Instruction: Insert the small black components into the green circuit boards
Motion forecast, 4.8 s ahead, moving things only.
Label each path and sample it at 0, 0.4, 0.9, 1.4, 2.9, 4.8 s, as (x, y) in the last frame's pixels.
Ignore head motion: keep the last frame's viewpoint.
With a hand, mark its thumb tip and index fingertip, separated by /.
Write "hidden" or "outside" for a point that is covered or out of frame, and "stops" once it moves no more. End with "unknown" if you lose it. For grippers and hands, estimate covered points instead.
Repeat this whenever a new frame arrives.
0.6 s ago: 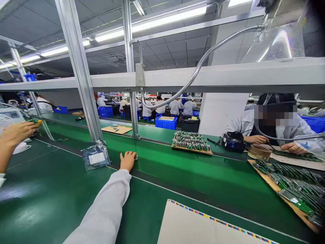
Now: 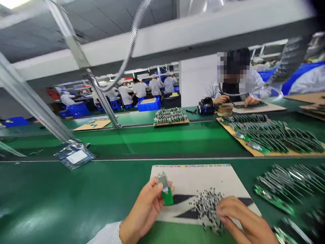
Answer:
green circuit board with display: (166, 188) (207, 241) outside outside outside outside
small black-tipped component: hidden (218, 222) (210, 232) (209, 231) hidden hidden
left hand: (164, 182)/(164, 183) outside/(213, 238) outside outside outside outside/(207, 226)
right hand: (221, 215)/(220, 220) (225, 228)/(223, 220) (227, 242)/(213, 233) (221, 243)/(211, 235) outside/(216, 224) outside

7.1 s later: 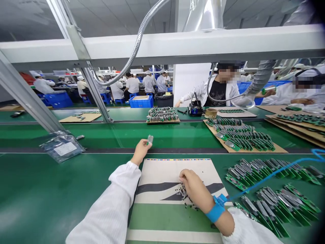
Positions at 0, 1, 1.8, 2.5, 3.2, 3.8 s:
green circuit board with display: (150, 140) (182, 197) (179, 199) (180, 202) (181, 205) (181, 206)
left hand: (152, 142)/(151, 141) (191, 229)/(191, 231) (194, 241)/(192, 235) (195, 243)/(192, 235) (196, 242)/(193, 232) (196, 243)/(194, 230)
right hand: (184, 178)/(181, 183) (197, 209)/(193, 207) (197, 218)/(193, 215) (192, 218)/(190, 215) (196, 216)/(193, 214) (194, 215)/(194, 206)

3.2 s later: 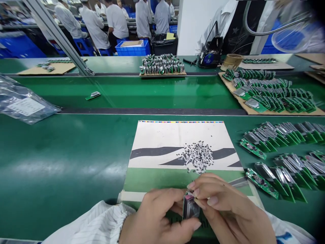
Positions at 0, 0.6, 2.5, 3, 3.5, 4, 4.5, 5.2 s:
green circuit board with display: (191, 207) (191, 207) (235, 220) outside outside outside stops
green circuit board with display: (93, 96) (93, 96) (93, 96) (136, 83) (139, 97) (185, 173) (178, 177) (191, 191)
left hand: (200, 223)/(196, 209) (200, 222)/(197, 206) (135, 104)/(134, 100) (136, 91)/(131, 91) (136, 107)/(135, 106) (164, 154)/(162, 137) (168, 163)/(166, 147) (184, 177)/(182, 166)
right hand: (206, 199)/(209, 210) (208, 206)/(213, 200) (237, 212)/(222, 212) outside unknown

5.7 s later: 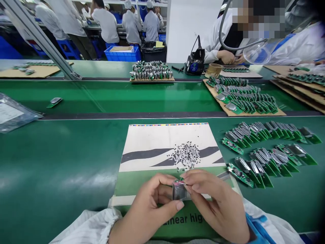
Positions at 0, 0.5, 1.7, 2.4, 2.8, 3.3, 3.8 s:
left hand: (184, 204)/(177, 189) (185, 208)/(178, 193) (185, 206)/(179, 193) (183, 204)/(180, 192) (182, 207)/(181, 196) (176, 202)/(181, 191) (178, 200)/(181, 196)
right hand: (194, 187)/(191, 192) (192, 188)/(188, 198) (188, 190)/(186, 199) (190, 192)/(192, 192) (189, 191)/(192, 190) (186, 189)/(191, 189) (182, 193)/(181, 187)

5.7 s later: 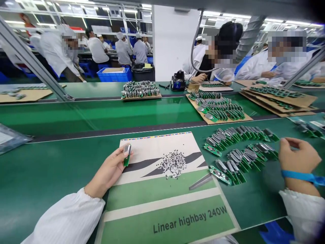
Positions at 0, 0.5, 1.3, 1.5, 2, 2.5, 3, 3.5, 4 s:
green circuit board with display: (127, 155) (140, 179) (138, 182) (141, 181) (150, 187) (142, 183) stops
small black-tipped component: hidden hidden (172, 173) (175, 174) (165, 187) (163, 189) stops
left hand: (130, 152)/(131, 144) (145, 169)/(146, 162) (150, 175)/(153, 168) (154, 179)/(157, 170) (168, 207)/(163, 193) (168, 208)/(164, 194) (168, 211)/(163, 196) (168, 209)/(164, 195) (169, 207)/(165, 196)

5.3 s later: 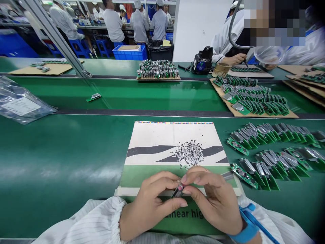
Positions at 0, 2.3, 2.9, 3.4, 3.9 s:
green circuit board with display: (178, 190) (323, 151) outside stops
green circuit board with display: (94, 98) (125, 100) (174, 161) (167, 161) (188, 173)
left hand: (187, 204)/(185, 192) (130, 105)/(124, 94) (172, 158)/(165, 144) (172, 161)/(166, 147) (180, 174)/(182, 161)
right hand: (190, 186)/(194, 185) outside/(324, 153) (196, 170)/(197, 172) (190, 168)/(189, 173) (204, 166)/(192, 168)

